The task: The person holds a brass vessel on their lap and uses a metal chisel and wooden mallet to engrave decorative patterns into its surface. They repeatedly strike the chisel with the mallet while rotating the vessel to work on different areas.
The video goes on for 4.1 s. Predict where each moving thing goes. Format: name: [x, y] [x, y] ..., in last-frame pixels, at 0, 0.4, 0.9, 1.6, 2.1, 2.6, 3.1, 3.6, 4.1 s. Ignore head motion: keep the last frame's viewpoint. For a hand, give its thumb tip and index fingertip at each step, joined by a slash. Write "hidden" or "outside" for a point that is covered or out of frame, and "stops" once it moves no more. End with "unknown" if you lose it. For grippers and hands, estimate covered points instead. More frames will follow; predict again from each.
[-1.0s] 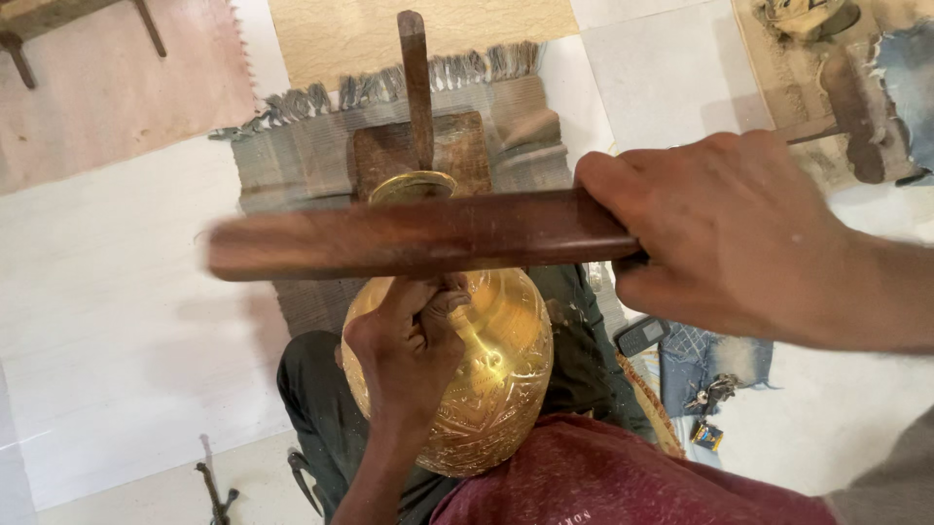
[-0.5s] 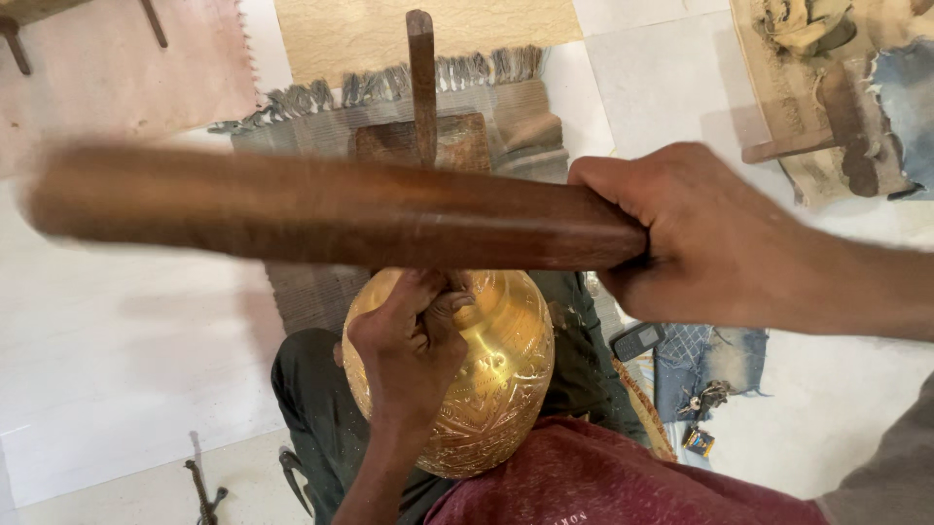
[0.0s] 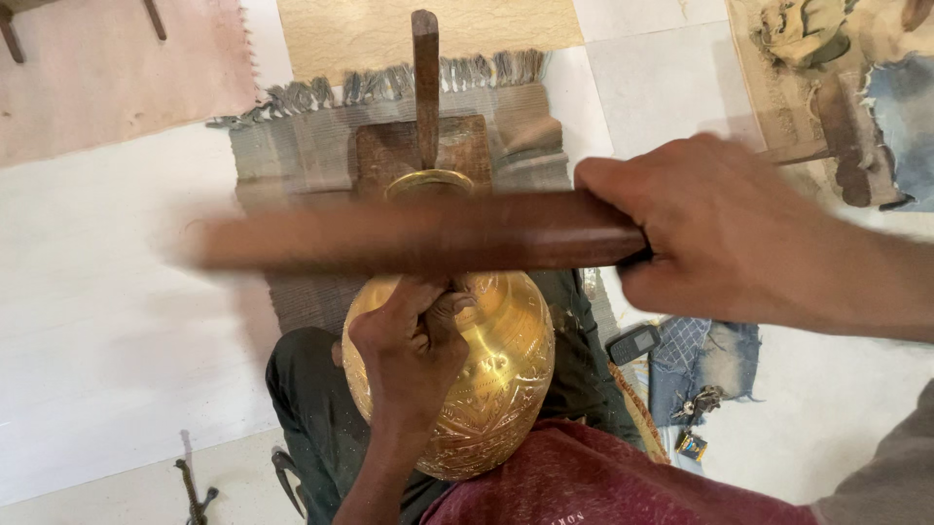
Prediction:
dark wooden mallet stick: [430, 233] [427, 229] [387, 211] [452, 226] [581, 155] [521, 211] [476, 221] [402, 164] [432, 212]
small metal chisel: [457, 284] [452, 281] [447, 274] [447, 276] [449, 265] [467, 282] stops
engraved brass vessel: [448, 344] [442, 344] [435, 338] [433, 338] [443, 341] [447, 360] stops
left hand: [445, 294]/[455, 259] [440, 288]/[450, 263] [437, 289]/[445, 265] [427, 291]/[437, 268] [440, 281]/[445, 250] [442, 293]/[458, 256] stops
right hand: [631, 252]/[606, 230] [635, 248]/[608, 220] [612, 250]/[587, 228] [662, 247]/[632, 218] [577, 314]/[586, 291] [681, 290]/[671, 247] [687, 285]/[678, 247] [628, 275]/[617, 230] [639, 264]/[636, 230]

